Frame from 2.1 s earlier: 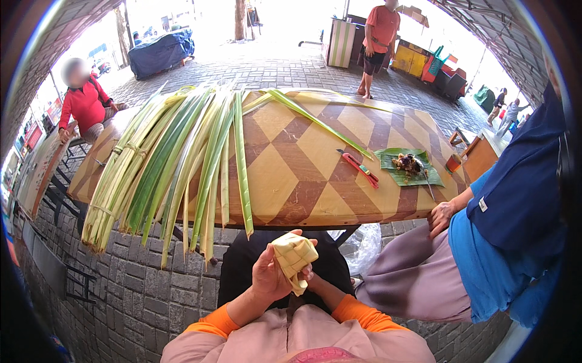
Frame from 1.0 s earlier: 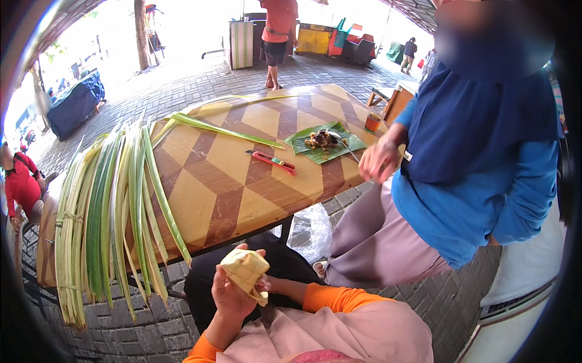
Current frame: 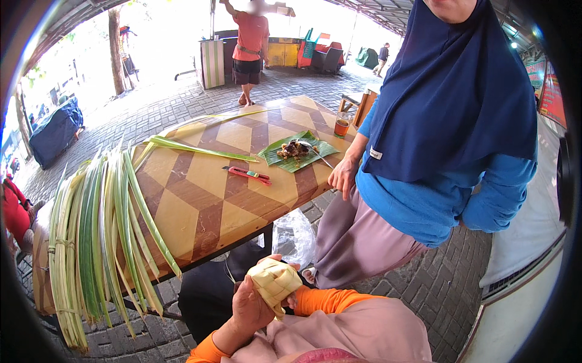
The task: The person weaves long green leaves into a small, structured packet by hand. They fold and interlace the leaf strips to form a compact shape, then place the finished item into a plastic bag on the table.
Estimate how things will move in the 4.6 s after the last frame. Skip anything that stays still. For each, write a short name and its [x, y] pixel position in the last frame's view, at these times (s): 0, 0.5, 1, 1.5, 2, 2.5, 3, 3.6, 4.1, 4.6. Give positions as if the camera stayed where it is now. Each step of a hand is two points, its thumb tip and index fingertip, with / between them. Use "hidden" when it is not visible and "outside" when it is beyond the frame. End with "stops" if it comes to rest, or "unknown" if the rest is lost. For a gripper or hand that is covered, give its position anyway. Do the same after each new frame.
woven palm leaf packet: [275, 280] [269, 279] [270, 279] [272, 281] [313, 306] [324, 319] [294, 292] [278, 276] stops
left hand: [240, 272]/[276, 256] [237, 272]/[271, 255] [238, 268]/[264, 251] [240, 273]/[255, 248] [284, 295]/[311, 276] [297, 311]/[322, 289] [266, 282]/[293, 267] [251, 266]/[278, 255] stops

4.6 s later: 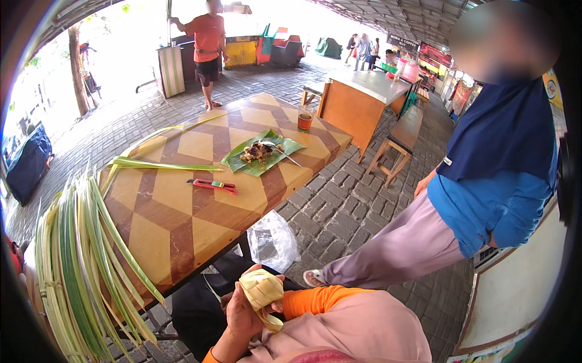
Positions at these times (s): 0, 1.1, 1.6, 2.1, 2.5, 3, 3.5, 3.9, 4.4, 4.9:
woven palm leaf packet: [261, 289] [312, 274] [316, 283] [310, 285] [307, 285] [309, 287] [309, 288] [313, 289] stops
left hand: [233, 281]/[257, 265] [300, 266]/[310, 252] [303, 285]/[316, 263] [303, 295]/[309, 260] [300, 297]/[305, 261] [304, 300]/[306, 263] [305, 300]/[307, 264] [308, 301]/[310, 265] stops

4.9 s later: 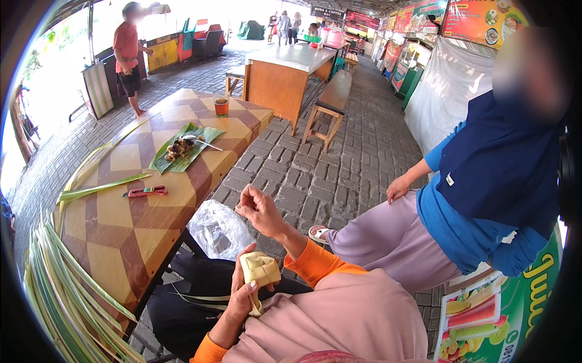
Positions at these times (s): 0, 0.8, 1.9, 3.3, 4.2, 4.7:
woven palm leaf packet: [260, 270] [259, 270] [232, 265] [245, 273] [244, 273] [254, 277]
left hand: [257, 283]/[252, 245] [256, 285]/[251, 249] [236, 279]/[219, 242] [257, 290]/[232, 248] [255, 289]/[230, 249] [263, 295]/[244, 255]
right hand: [237, 208]/[245, 205] [231, 246]/[233, 241] [237, 239]/[225, 208] [235, 239]/[218, 208] [216, 248]/[203, 228] [211, 227]/[205, 207]

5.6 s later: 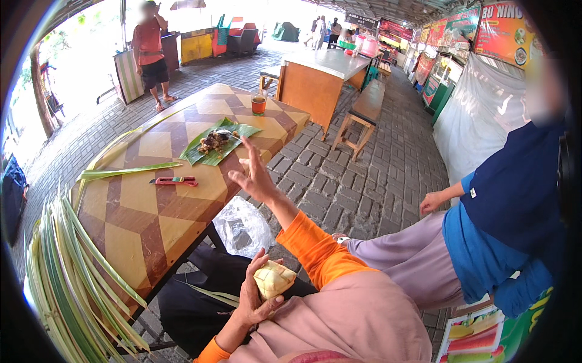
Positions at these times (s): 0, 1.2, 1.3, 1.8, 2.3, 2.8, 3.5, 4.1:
right hand: [230, 174]/[244, 138] [236, 175]/[247, 147] [236, 175]/[246, 148] [237, 176]/[246, 152] [238, 176]/[246, 152] [237, 177]/[246, 153] [205, 205]/[207, 177] [201, 200]/[202, 164]

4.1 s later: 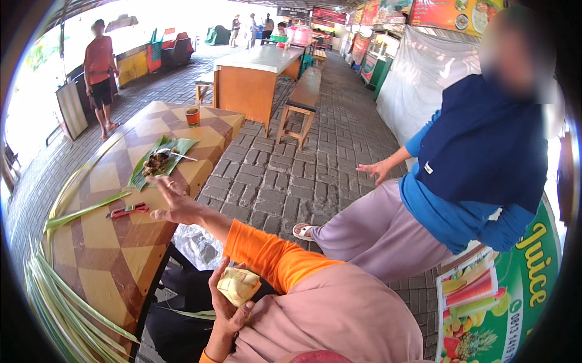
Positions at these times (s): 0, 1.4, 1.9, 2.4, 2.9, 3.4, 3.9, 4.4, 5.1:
woven palm leaf packet: [238, 286] [160, 284] [140, 296] [169, 282] [177, 280] [200, 280] [190, 278] [193, 256] [191, 186]
left hand: [256, 303]/[223, 261] [177, 297]/[138, 272] [163, 307]/[117, 286] [203, 298]/[146, 273] [202, 292]/[153, 267] [220, 292]/[174, 269] [209, 292]/[162, 266] [216, 277]/[172, 253] [237, 280]/[214, 262]
right hand: [156, 223]/[150, 186] [257, 163]/[245, 150] [279, 173]/[270, 138] [251, 210]/[239, 165] [226, 235]/[207, 195] [215, 258]/[181, 254] [215, 236]/[193, 203] [205, 268]/[183, 237] [199, 192]/[196, 177]

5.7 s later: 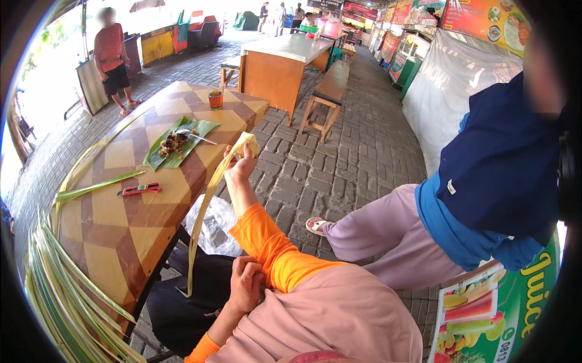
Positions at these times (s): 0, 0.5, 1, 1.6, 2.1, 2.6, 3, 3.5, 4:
woven palm leaf packet: [246, 145] [256, 169] [294, 169] [344, 124] [231, 236] [246, 245] [248, 245] [252, 254] [252, 250]
left hand: [261, 273]/[261, 268] [269, 264]/[272, 267] [270, 270]/[272, 265] [240, 246]/[241, 242] [242, 257]/[242, 241] [252, 257]/[248, 242] [253, 258]/[249, 243] [250, 258]/[246, 245] [255, 261]/[247, 244]
right hand: [250, 143]/[254, 145] [249, 168]/[262, 165] [283, 166]/[292, 169] [343, 130]/[340, 125] [232, 246]/[234, 224] [264, 188]/[259, 160] [224, 109]/[228, 87] [229, 261]/[204, 246] [205, 315]/[206, 311]

